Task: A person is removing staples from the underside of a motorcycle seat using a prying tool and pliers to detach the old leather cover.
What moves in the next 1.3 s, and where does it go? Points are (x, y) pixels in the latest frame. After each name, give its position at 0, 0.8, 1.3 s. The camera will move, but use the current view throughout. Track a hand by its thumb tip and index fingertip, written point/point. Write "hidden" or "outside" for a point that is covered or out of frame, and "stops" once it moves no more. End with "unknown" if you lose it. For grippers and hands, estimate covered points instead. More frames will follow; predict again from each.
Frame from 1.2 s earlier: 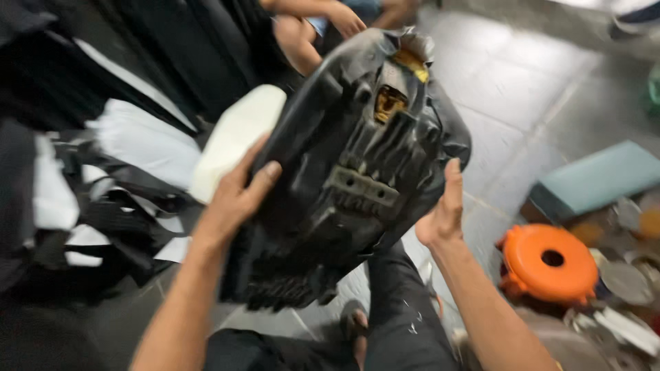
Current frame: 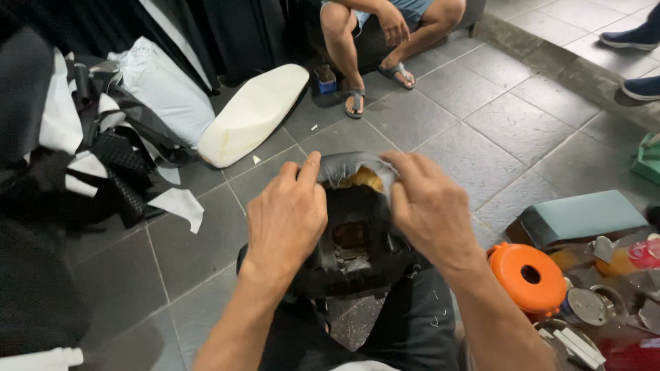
left hand: (313, 194)/(316, 161) (312, 187)/(310, 165) (292, 157)/(308, 156)
right hand: (397, 187)/(382, 164) (374, 179)/(371, 157) (394, 161)/(381, 149)

